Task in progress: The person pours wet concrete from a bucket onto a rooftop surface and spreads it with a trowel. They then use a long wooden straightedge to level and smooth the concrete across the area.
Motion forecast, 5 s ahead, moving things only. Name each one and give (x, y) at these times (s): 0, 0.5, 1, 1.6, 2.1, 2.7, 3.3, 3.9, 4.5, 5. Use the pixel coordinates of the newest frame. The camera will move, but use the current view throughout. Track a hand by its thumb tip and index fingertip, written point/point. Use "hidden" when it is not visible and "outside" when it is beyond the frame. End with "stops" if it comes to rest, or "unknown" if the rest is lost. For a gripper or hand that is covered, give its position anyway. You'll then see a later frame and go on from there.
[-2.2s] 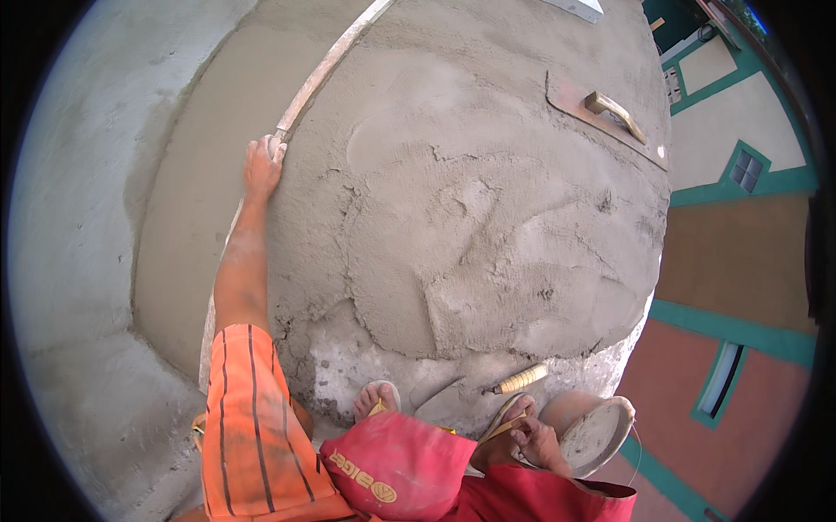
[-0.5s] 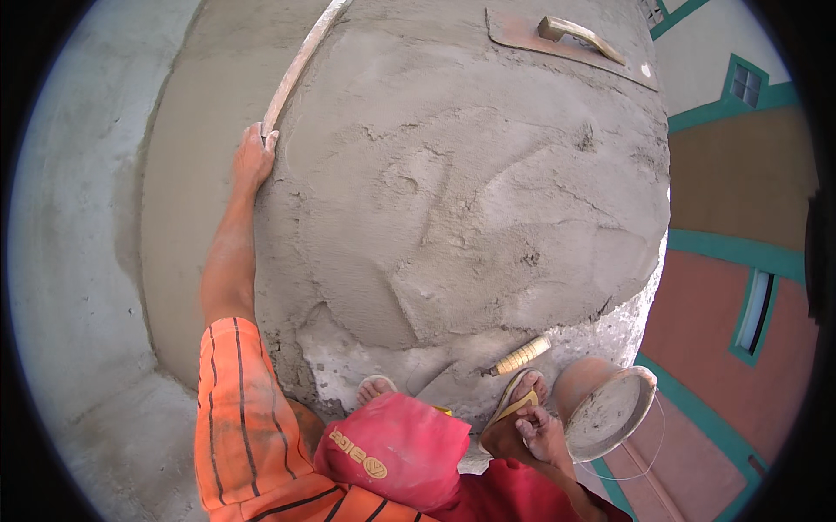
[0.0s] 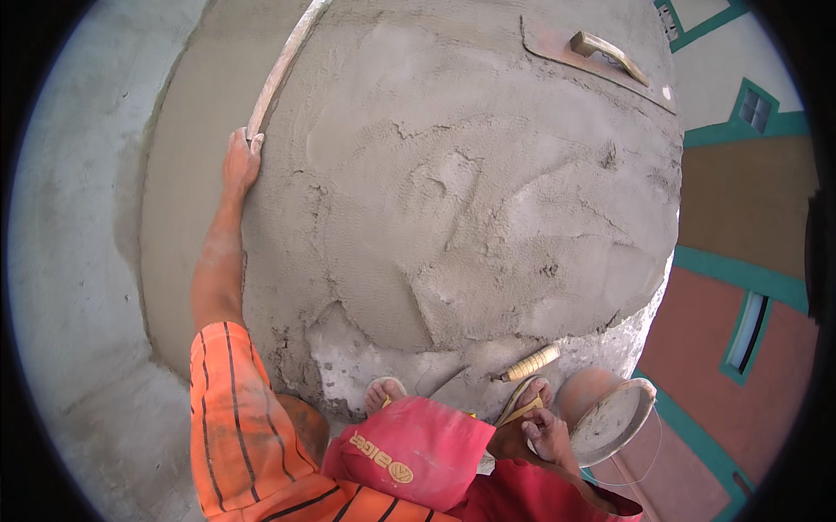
long wooden straightedge: (255, 125) (316, 145) (308, 148) (325, 157) (337, 153) (339, 155) (349, 151) (340, 152) (346, 144) (346, 169)
flat rectangular float with wooden handle: (601, 63) (601, 63) (601, 63) (601, 63) (608, 67) outside (334, 21) stops
left hand: (260, 136)/(248, 131) (318, 156)/(303, 144) (310, 158)/(295, 148) (331, 165)/(317, 155) (338, 168)/(322, 156) (343, 166)/(327, 157) (352, 162)/(336, 153) (342, 166)/(327, 148) (349, 151)/(335, 131) (335, 186)/(323, 161)
right hand: (527, 425)/(529, 417) (523, 420)/(527, 410) (518, 429)/(521, 421) (586, 215)/(586, 198) (590, 41)/(602, 38) outside (357, 62)/(358, 31) (534, 404)/(535, 380) (539, 436)/(540, 416) (542, 389)/(534, 367)

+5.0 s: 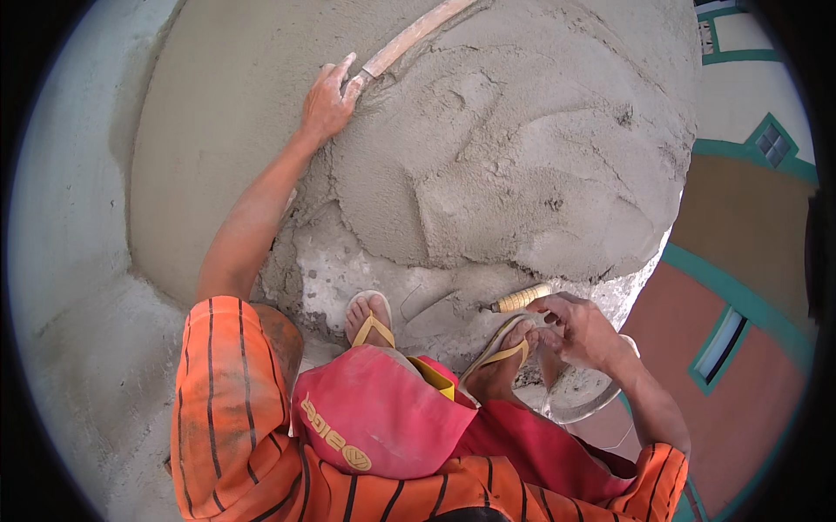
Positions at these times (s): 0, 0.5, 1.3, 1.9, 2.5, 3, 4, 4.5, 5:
long wooden straightedge: (370, 72) (370, 78) (377, 84) (414, 113) (441, 152) (449, 167) (446, 160) (402, 92) (401, 101)
left hand: (355, 86)/(347, 62) (308, 184)/(285, 151) (303, 192)/(283, 159) (322, 211)/(306, 174) (339, 234)/(329, 196) (351, 244)/(338, 208) (344, 233)/(333, 196) (319, 199)/(301, 165) (319, 214)/(291, 178)
right hand: (537, 325)/(532, 300) (455, 6)/outside (468, 16)/(460, 11) (515, 51)/(513, 48) (546, 102)/(543, 97) (554, 121)/(552, 115) (528, 137)/(502, 121) (467, 56)/(448, 56) (451, 64)/(441, 65)

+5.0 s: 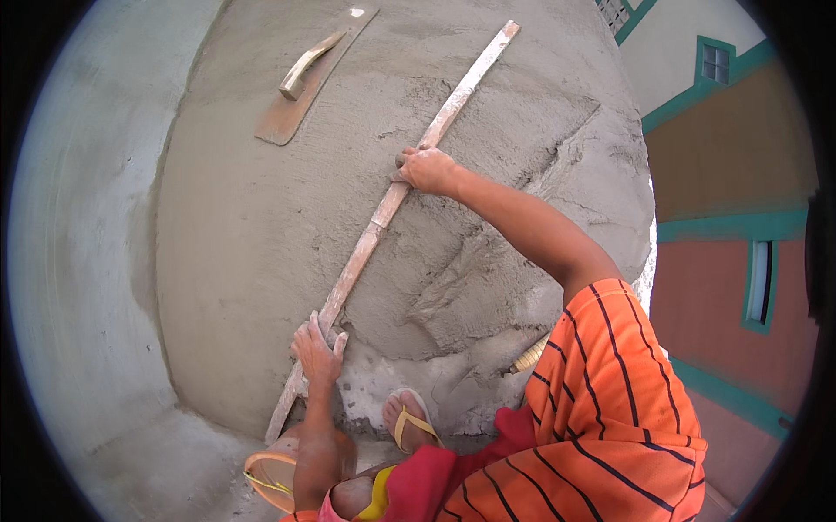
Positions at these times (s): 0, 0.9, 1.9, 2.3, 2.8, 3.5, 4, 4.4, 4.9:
long wooden straightedge: (378, 224) (404, 222) (412, 249) (426, 244) (450, 241) (464, 261) (468, 261) (464, 258) (461, 215)
left hand: (342, 336)/(309, 312) (362, 336)/(329, 305) (371, 331)/(337, 311) (375, 341)/(345, 316) (379, 347)/(355, 318) (387, 357)/(363, 328) (388, 358)/(362, 331) (383, 354)/(358, 327) (385, 320)/(357, 292)
right hand: (406, 177)/(399, 180) (444, 171)/(426, 173) (467, 199)/(452, 183) (473, 206)/(461, 189) (486, 219)/(471, 203) (508, 237)/(491, 222) (508, 247)/(493, 232) (502, 238)/(495, 234) (496, 195)/(485, 185)

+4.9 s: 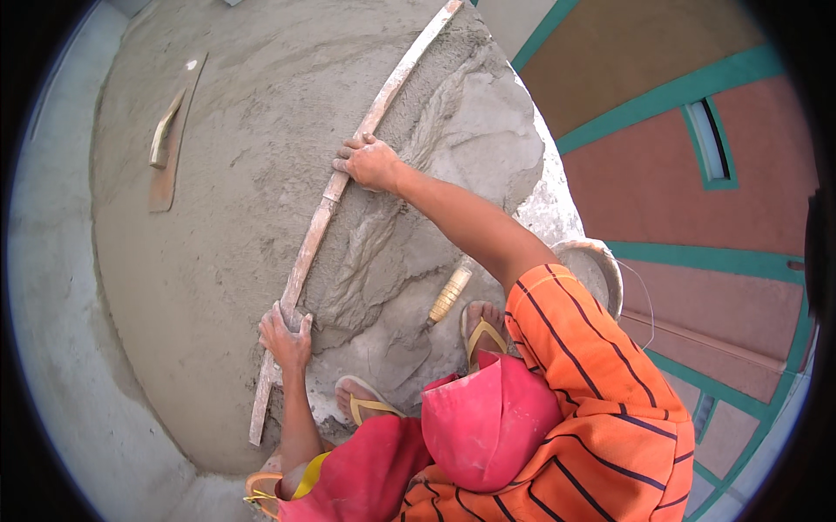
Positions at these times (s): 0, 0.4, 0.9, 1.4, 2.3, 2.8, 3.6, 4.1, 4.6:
long wooden straightedge: (329, 202) (347, 216) (340, 202) (339, 202) (320, 190) stops
pointed trowel with ribbed yellow handle: (431, 321) (431, 321) (431, 321) (431, 321) (435, 231) (512, 72) (509, 63) (500, 60) (451, 70)
left hand: (308, 321)/(275, 306) (320, 330)/(288, 311) (314, 320)/(281, 303) (313, 320)/(281, 302) (300, 307)/(269, 288) (300, 314)/(268, 294) stops
right hand: (352, 170)/(341, 167) (371, 179)/(363, 177) (360, 171)/(354, 170) (361, 170)/(350, 169) (453, 240)/(444, 230) (512, 64)/(509, 76) (508, 70)/(514, 64) (493, 54)/(495, 67) (444, 73)/(441, 78)

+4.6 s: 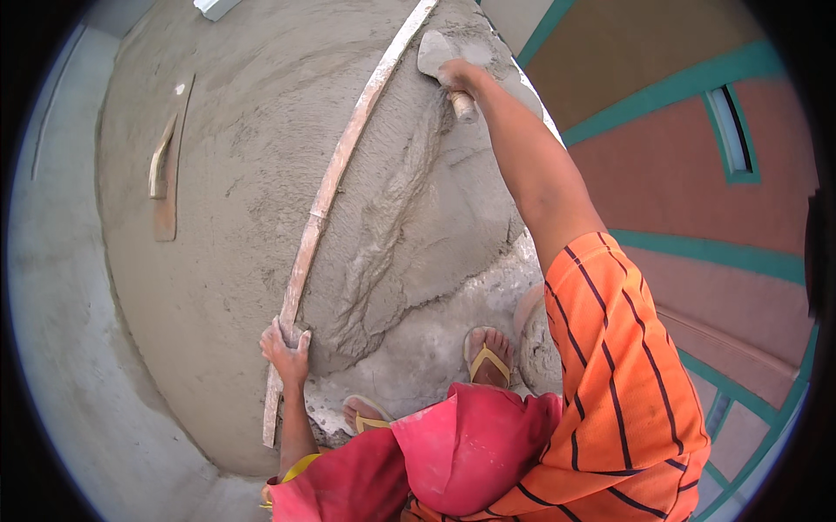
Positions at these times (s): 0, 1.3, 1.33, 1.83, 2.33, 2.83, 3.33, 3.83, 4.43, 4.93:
long wooden straightedge: (317, 218) (317, 230) (315, 230) (320, 212) (336, 217) (341, 205) (346, 188) (330, 235) (327, 258) (285, 283)
pointed trowel with ribbed yellow handle: (447, 73) (416, 362) stops
left hand: (306, 337)/(273, 321) (310, 335)/(277, 316) (310, 336)/(276, 316) (312, 323)/(280, 302) (320, 323)/(290, 301) (324, 312)/(295, 288) (329, 297)/(299, 272) (332, 292)/(303, 270) (332, 316)/(299, 296) (288, 375)/(260, 359)
right hand: (440, 76)/(438, 81) (331, 234)/(305, 213) (333, 232)/(308, 211) (333, 198)/(321, 194) (350, 197)/(339, 192) (359, 184)/(348, 182) (369, 168)/(356, 163) (376, 165)/(360, 157) (367, 187)/(345, 179) (300, 249)/(284, 243)

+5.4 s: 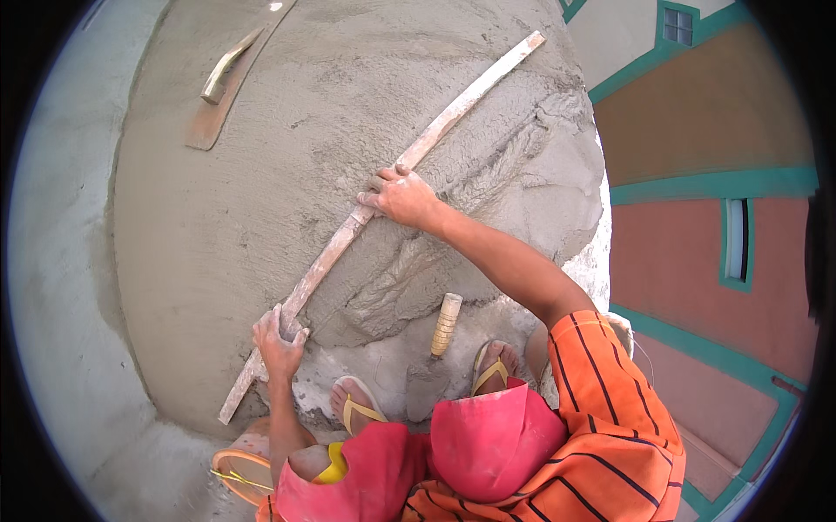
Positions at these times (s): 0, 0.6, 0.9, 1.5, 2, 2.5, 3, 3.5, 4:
long wooden straightedge: (358, 219) (315, 182) (366, 182) (395, 206) (401, 196) (557, 198) (652, 283) (616, 284) (613, 280)
concrete bucket with wire handle: (575, 350) (575, 350) (575, 350) (575, 350) (575, 350) (575, 350) (575, 350) (576, 369) (589, 371)
left hand: (300, 333)/(276, 304) (279, 305)/(254, 281) (309, 304)/(283, 275) (330, 315)/(306, 284) (323, 313)/(299, 281) (316, 256)/(323, 193) (561, 316)/(581, 283) (629, 378)/(640, 366) (664, 374)/(655, 372)
right hand: (375, 201)/(360, 195) (336, 166)/(323, 163) (385, 167)/(368, 159) (421, 183)/(413, 182) (427, 180)/(415, 171) (604, 221)/(612, 176) (653, 322)/(664, 308) (613, 339)/(624, 327) (611, 312)/(621, 301)

